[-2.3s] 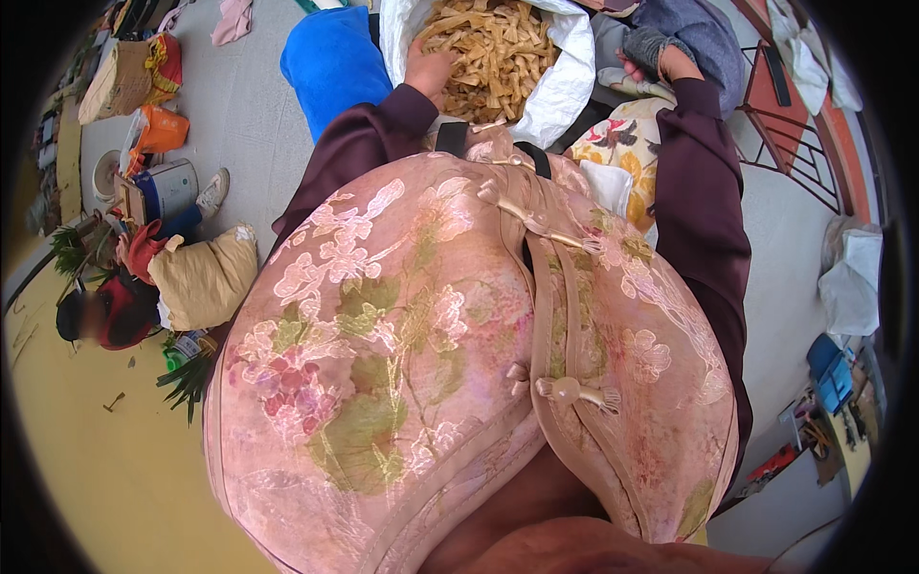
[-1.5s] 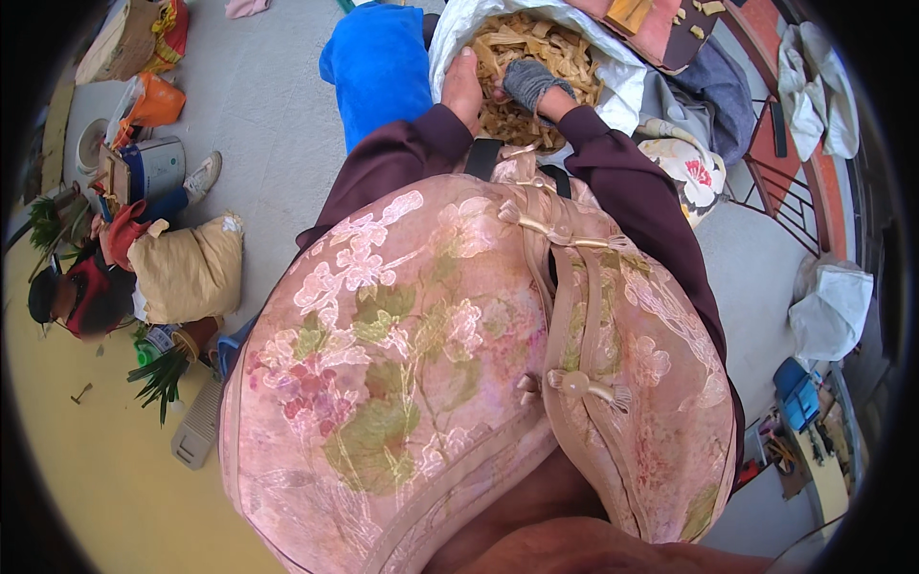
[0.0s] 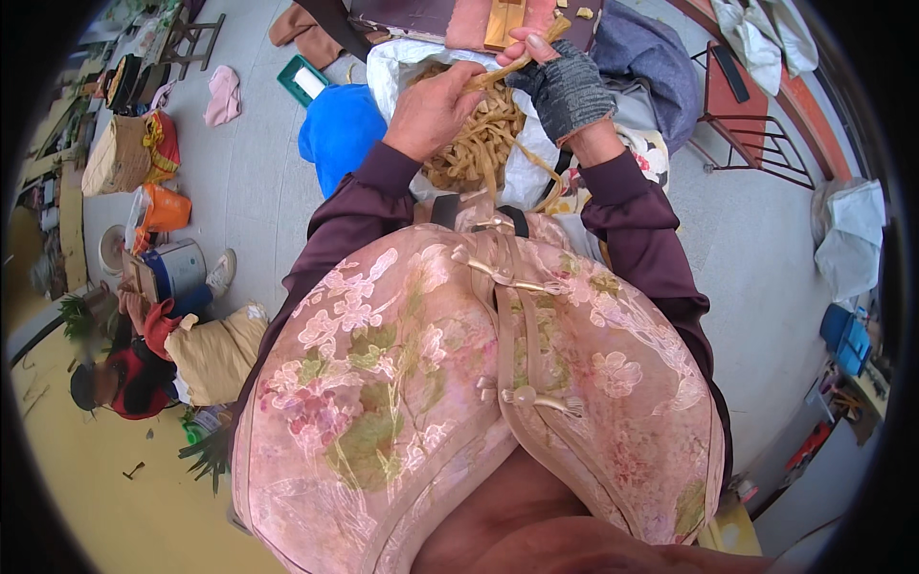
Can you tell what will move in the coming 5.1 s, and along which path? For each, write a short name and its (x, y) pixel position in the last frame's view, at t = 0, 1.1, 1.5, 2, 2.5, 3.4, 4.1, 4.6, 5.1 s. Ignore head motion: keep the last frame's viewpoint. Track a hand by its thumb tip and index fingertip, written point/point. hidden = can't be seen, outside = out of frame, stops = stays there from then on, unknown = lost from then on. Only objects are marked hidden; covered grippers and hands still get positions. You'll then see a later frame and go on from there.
long tan tofu-skin strip: (514, 66) (482, 84) (481, 66) (495, 96) (475, 85) (507, 70) (496, 89) (496, 43) (507, 4)
left hand: (480, 92)/(476, 75) (482, 76)/(485, 73) (468, 79)/(503, 102) (493, 103)/(503, 102) (467, 78)/(477, 67) (478, 66)/(483, 55) (476, 96)/(486, 80) (472, 43)/(474, 32) (486, 1)/(489, 0)
right hand: (537, 35)/(517, 31) (480, 93)/(478, 89) (495, 84)/(494, 70) (493, 81)/(494, 83) (475, 96)/(487, 91) (547, 42)/(517, 58) (493, 91)/(504, 115) (498, 53)/(508, 58) (521, 15)/(537, 18)

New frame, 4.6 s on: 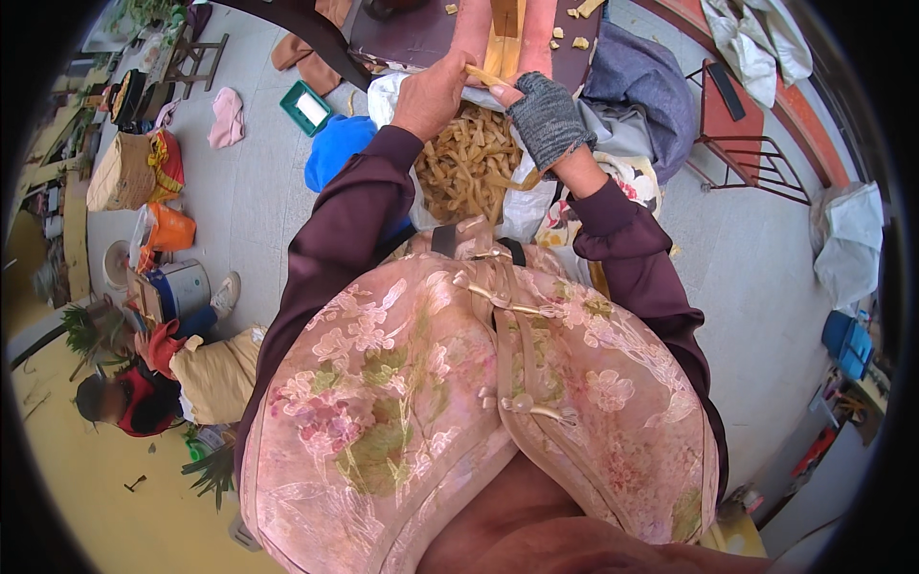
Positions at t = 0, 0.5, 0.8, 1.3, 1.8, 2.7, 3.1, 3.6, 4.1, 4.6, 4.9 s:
long tan tofu-skin strip: (491, 79) (503, 36) (513, 53) (469, 101) (480, 116) (462, 99) (475, 87) (489, 74) (487, 86) (472, 103) (480, 92)
left hand: (467, 77)/(469, 66) (482, 34)/(485, 32) (483, 46)/(475, 41) (492, 108)/(514, 122) (488, 123)/(503, 126) (479, 102)/(491, 93) (475, 98)/(483, 87) (484, 62)/(484, 36) (473, 70)/(473, 55) (455, 86)/(456, 64) (468, 91)/(468, 75)
right hand: (492, 92)/(503, 95) (516, 47)/(533, 49) (520, 56)/(536, 54) (480, 111)/(482, 98) (480, 104)/(481, 98) (465, 131)/(460, 115) (476, 109)/(473, 85) (511, 49)/(514, 66) (481, 100)/(508, 79) (468, 126)/(475, 99) (475, 118)/(491, 91)

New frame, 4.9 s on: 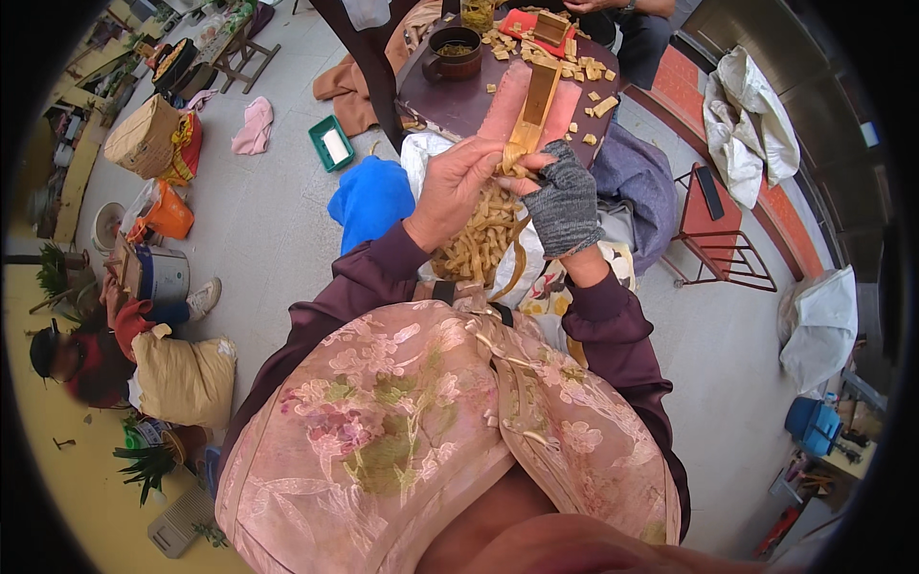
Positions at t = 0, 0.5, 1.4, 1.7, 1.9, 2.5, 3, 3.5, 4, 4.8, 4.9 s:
long tan tofu-skin strip: (513, 166) (518, 178) (503, 209) (490, 204) (482, 188) (526, 131) (535, 122) (516, 150) (503, 179) stops
left hand: (505, 163)/(507, 151) (488, 153)/(489, 140) (485, 217)/(484, 204) (471, 195)/(474, 190) (472, 176)/(473, 168) (506, 128)/(506, 117) (515, 112)/(508, 111) (510, 181)/(522, 199) (500, 191)/(507, 195) (492, 175)/(508, 169) (493, 171)/(503, 158)
right hand: (503, 187)/(520, 168) (541, 161)/(505, 185) (512, 208)/(513, 217) (486, 212)/(495, 226) (481, 202)/(489, 211) (538, 140)/(543, 154) (535, 130)/(545, 134) (515, 158)/(519, 147) (500, 182)/(504, 173) (509, 181)/(509, 173) (505, 181)/(502, 182)

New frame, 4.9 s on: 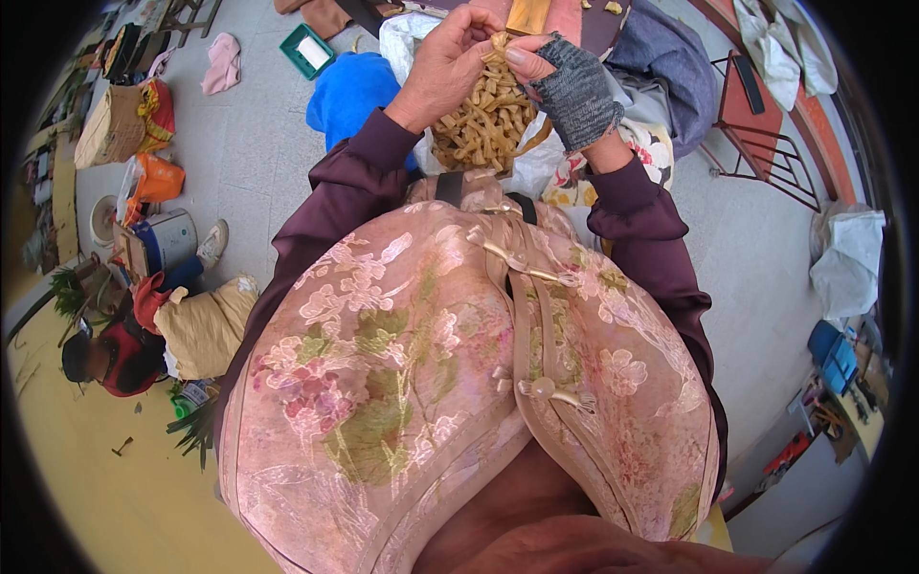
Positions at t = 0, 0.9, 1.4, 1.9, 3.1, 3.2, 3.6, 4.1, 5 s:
long tan tofu-skin strip: (501, 47) (525, 56) (521, 179) (523, 33) (550, 109) (537, 6) (502, 54) (514, 65) (499, 54)
left hand: (494, 43)/(505, 27) (507, 58)/(505, 27) (498, 194)/(481, 179) (500, 34)/(501, 28) (507, 37)/(505, 31) (518, 66)/(522, 67) (499, 62)/(522, 70) (487, 58)/(509, 43) (491, 41)/(500, 37)
right hand: (512, 54)/(507, 55) (541, 42)/(549, 60) (522, 197)/(532, 187) (546, 47)/(549, 52) (557, 14)/(558, 11) (537, 24)/(540, 15) (485, 114)/(487, 97) (514, 64)/(509, 55) (517, 55)/(505, 60)

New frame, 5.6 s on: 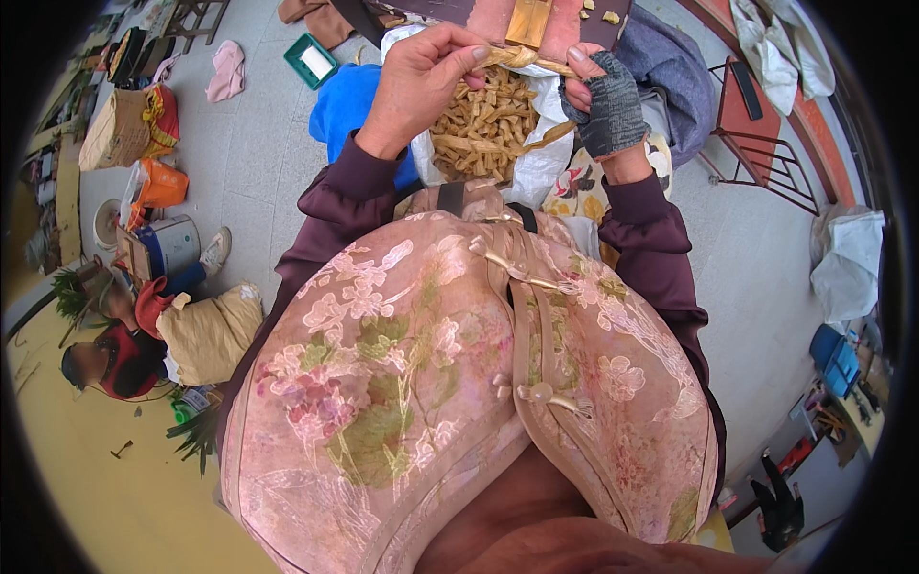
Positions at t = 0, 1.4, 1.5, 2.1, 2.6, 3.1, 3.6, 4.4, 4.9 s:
long tan tofu-skin strip: (534, 62) outside outside (518, 111) (480, 102) (497, 89) (522, 59) (572, 63) (537, 74)
left hand: (483, 57)/(486, 46) outside outside (507, 58)/(503, 52) (502, 87)/(519, 89) (483, 70)/(510, 57) (503, 50)/(515, 40) (533, 62)/(538, 57) (526, 83)/(544, 56)
right hand: (577, 50)/(568, 57) outside/(569, 7) outside/(570, 5) (554, 32)/(570, 29) (486, 118)/(490, 107) (506, 78)/(502, 81) (531, 69)/(532, 55) (606, 30)/(585, 43) (538, 62)/(543, 74)

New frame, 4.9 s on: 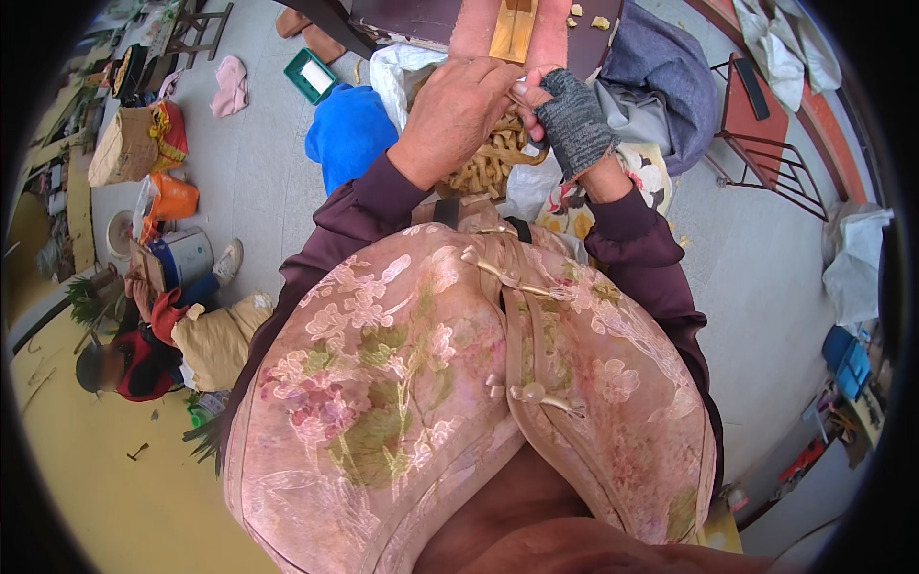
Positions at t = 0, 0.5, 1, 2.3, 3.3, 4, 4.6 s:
long tan tofu-skin strip: (518, 95) (484, 107) (512, 33) (443, 94) (449, 67) (493, 69) (530, 85)
left hand: (507, 104)/(524, 75) (474, 84)/(475, 78) (489, 33)/(496, 31) (478, 82)/(502, 89) (455, 59)/(465, 50) (482, 56)/(483, 44) (473, 74)/(477, 73)
right hand: (518, 82)/(525, 94) (488, 121)/(498, 134) (530, 48)/(542, 51) (467, 105)/(469, 88) (458, 88)/(461, 92) (510, 68)/(494, 68) (582, 57)/(558, 72)

